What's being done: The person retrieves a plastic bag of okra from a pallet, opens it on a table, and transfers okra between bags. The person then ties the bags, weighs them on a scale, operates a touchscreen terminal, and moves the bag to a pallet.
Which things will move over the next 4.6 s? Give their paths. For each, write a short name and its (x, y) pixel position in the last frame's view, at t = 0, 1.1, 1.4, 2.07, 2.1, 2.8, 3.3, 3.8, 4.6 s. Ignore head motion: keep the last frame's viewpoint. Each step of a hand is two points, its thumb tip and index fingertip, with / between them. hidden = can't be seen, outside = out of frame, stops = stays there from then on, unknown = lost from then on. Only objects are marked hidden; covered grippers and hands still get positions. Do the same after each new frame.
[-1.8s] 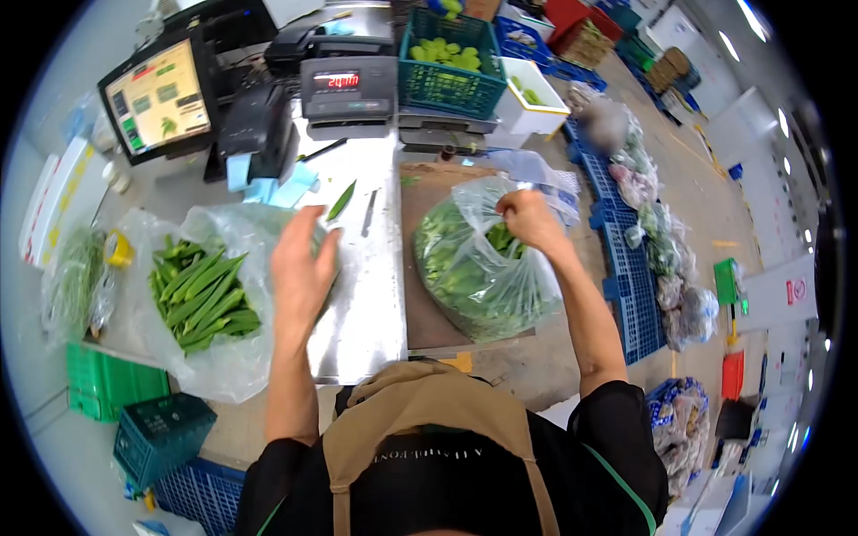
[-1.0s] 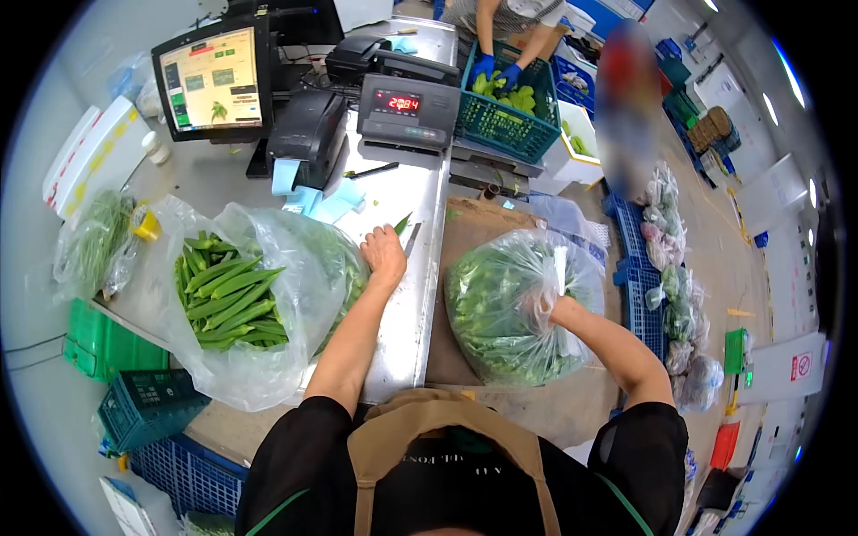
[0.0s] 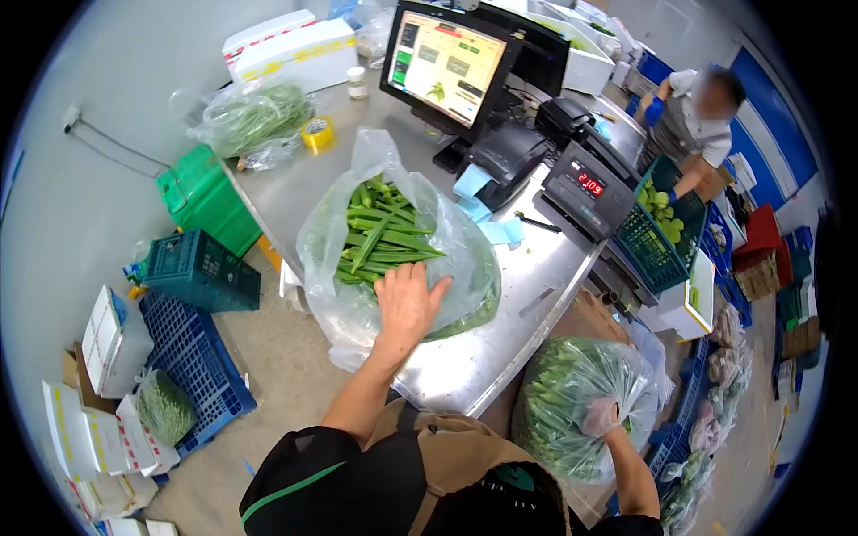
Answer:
large knotted plastic bag of okra: (581, 409) (609, 415) (593, 408) (593, 408) (593, 408) (603, 413) (598, 407) (590, 404) (596, 409)
open clear plastic bag of okra: (382, 248) (382, 248) (382, 248) (378, 253) (376, 252) (400, 256) stops
handful of okra pods: hidden (655, 403) (681, 381) (383, 224) (374, 232) hidden hidden hidden hidden
left hand: (432, 280)/(418, 265) (583, 374)/(593, 360) (459, 290)/(449, 267) (466, 315)/(470, 303) (466, 317)/(469, 306) (582, 391)/(600, 368) (593, 411)/(600, 404) (583, 411)/(589, 407) (591, 380)/(594, 374)
right hand: (586, 418)/(592, 411) (673, 388)/(677, 386) (706, 362)/(709, 360) (373, 236)/(378, 213) (366, 243)/(369, 217) (626, 426)/(620, 415) (596, 401)/(608, 388) (597, 398)/(601, 397) (620, 417)/(629, 407)

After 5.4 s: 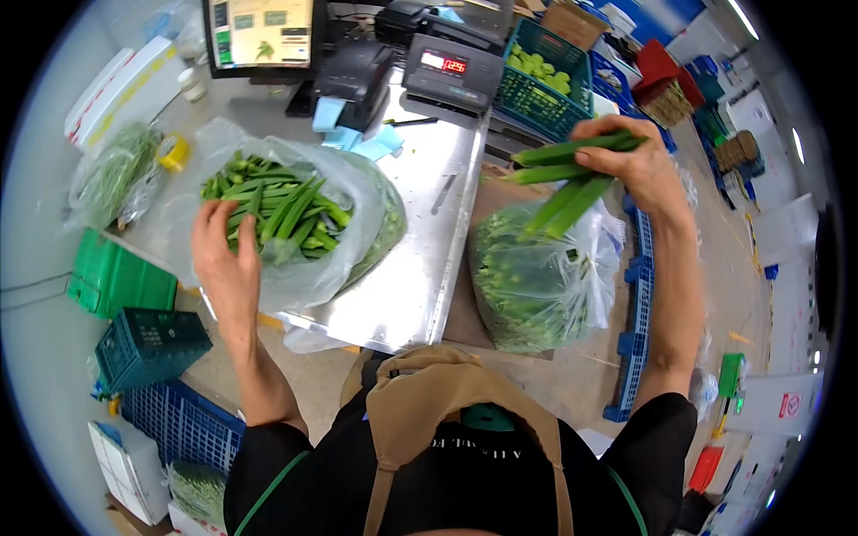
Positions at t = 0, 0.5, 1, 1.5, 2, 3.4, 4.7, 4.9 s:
large knotted plastic bag of okra: (543, 275) (543, 275) (543, 275) (543, 275) (551, 273) (556, 277) (570, 283) (571, 288)
handful of okra pods: (574, 172) (250, 201) (265, 201) hidden hidden hidden hidden hidden
left hand: (247, 220)/(233, 204) (173, 228)/(177, 224) (151, 218)/(140, 209) (382, 241)/(385, 233) (507, 290)/(510, 282) (490, 309)/(493, 302) (548, 273)/(553, 265) (529, 280)/(537, 274)
right hand: (581, 154)/(581, 141) (249, 169)/(258, 158) (294, 204)/(312, 173) (593, 245)/(591, 231) (523, 271)/(531, 240) (545, 275)/(545, 256) (559, 279)/(552, 262) (583, 273)/(587, 258)

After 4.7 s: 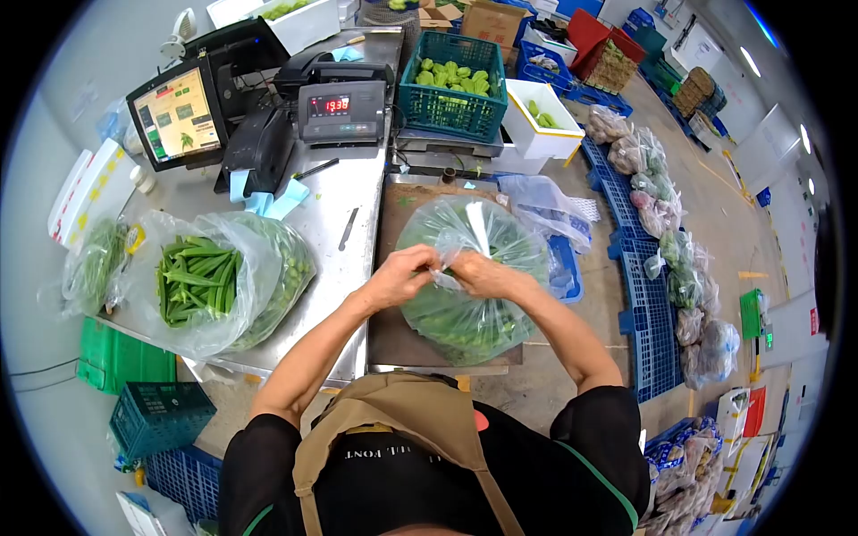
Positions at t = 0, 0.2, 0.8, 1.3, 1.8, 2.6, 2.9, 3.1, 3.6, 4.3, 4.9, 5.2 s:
small bunch of okra pods: hidden hidden (571, 265) (564, 305) (563, 303) (172, 251) hidden hidden hidden hidden hidden hidden
few okra pods: hidden hidden hidden (485, 265) (487, 224) hidden hidden hidden hidden hidden hidden hidden
left hand: (432, 278)/(433, 269) (418, 290)/(423, 282) (465, 280)/(468, 270) (475, 272)/(483, 261) (477, 233)/(478, 218) (155, 287)/(132, 267) (149, 275)/(138, 258) (245, 257)/(243, 236) (459, 271)/(461, 268) (478, 268)/(478, 264) (488, 277)/(479, 264) (481, 270)/(474, 263)
right hand: (457, 280)/(442, 266) (476, 268)/(471, 251) (603, 226)/(619, 217) (587, 268)/(596, 260) (590, 263)/(597, 258) (158, 206)/(163, 202) (202, 313)/(190, 286) (318, 282)/(312, 266) (549, 337)/(554, 329) (522, 301)/(522, 292) (518, 302)/(520, 293) (524, 314)/(525, 306)

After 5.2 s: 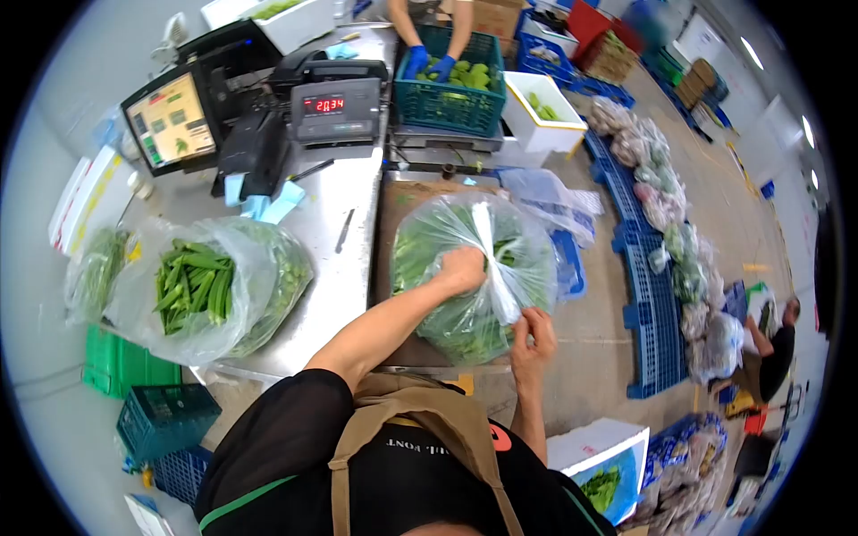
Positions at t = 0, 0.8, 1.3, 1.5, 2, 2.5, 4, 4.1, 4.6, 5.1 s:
large knotted plastic bag of okra: (475, 277) (444, 281) (459, 278) (469, 278) (472, 276) (495, 317) (455, 272) (456, 273) (457, 275) (465, 296)
left hand: (480, 272)/(473, 264) (163, 300)/(149, 280) (295, 259)/(293, 235) (415, 278)/(418, 267) (475, 271)/(474, 270) (496, 246)/(501, 244) (479, 260)/(487, 256) (479, 261)/(487, 258) (467, 266)/(470, 261) (477, 235)/(481, 231)
right hand: (523, 318)/(524, 310) (504, 290)/(501, 279) (522, 323)/(524, 312) (531, 318)/(534, 309) (500, 259)/(498, 242) (547, 236)/(537, 235) (515, 248)/(510, 252) (508, 253)/(505, 257) (466, 282)/(477, 275) (487, 269)/(489, 243)

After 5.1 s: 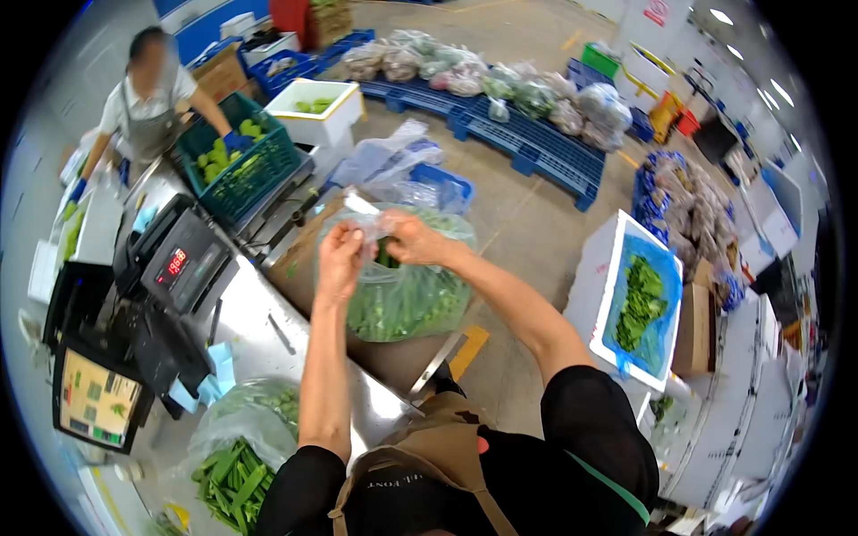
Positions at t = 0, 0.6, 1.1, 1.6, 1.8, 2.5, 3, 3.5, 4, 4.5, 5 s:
large knotted plastic bag of okra: (399, 277) (397, 266) (418, 277) (412, 269) (396, 263) (387, 266) stops
left hand: (360, 231)/(360, 226) (339, 191)/(351, 199) (377, 242)/(380, 240) (351, 230)/(362, 226) (345, 223)/(353, 221) (335, 268)/(341, 271) (363, 224)/(372, 233) (342, 230)/(359, 234) (373, 251)/(380, 243) (369, 246)/(376, 245) (366, 256)/(368, 252)
right hand: (393, 245)/(374, 228) (378, 206)/(384, 223) (392, 242)/(391, 233) (388, 233)/(374, 229) (414, 186)/(407, 203) (429, 184)/(432, 194) (359, 235)/(359, 210) (372, 244)/(376, 253) (386, 247)/(382, 244) (375, 238)/(371, 239) (423, 224)/(423, 238)

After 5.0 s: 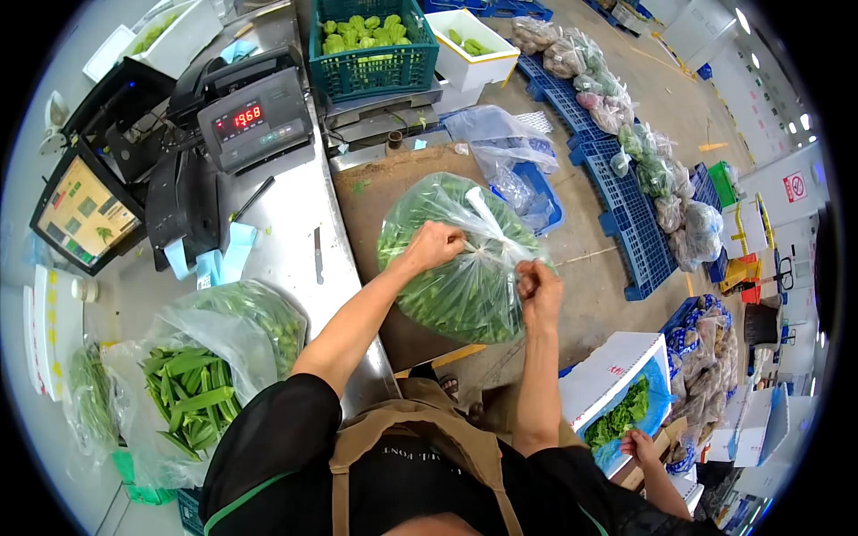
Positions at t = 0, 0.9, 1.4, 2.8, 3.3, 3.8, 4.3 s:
left hand: (459, 242)/(461, 237) (70, 410)/(71, 390) (158, 463)/(161, 456) (107, 318)/(109, 316) stops
right hand: (538, 258)/(529, 271) (309, 342)/(315, 335) (248, 309)/(235, 299) (79, 286)/(64, 273) (83, 278)/(73, 267) (111, 314)/(104, 309) (129, 331)/(132, 328)

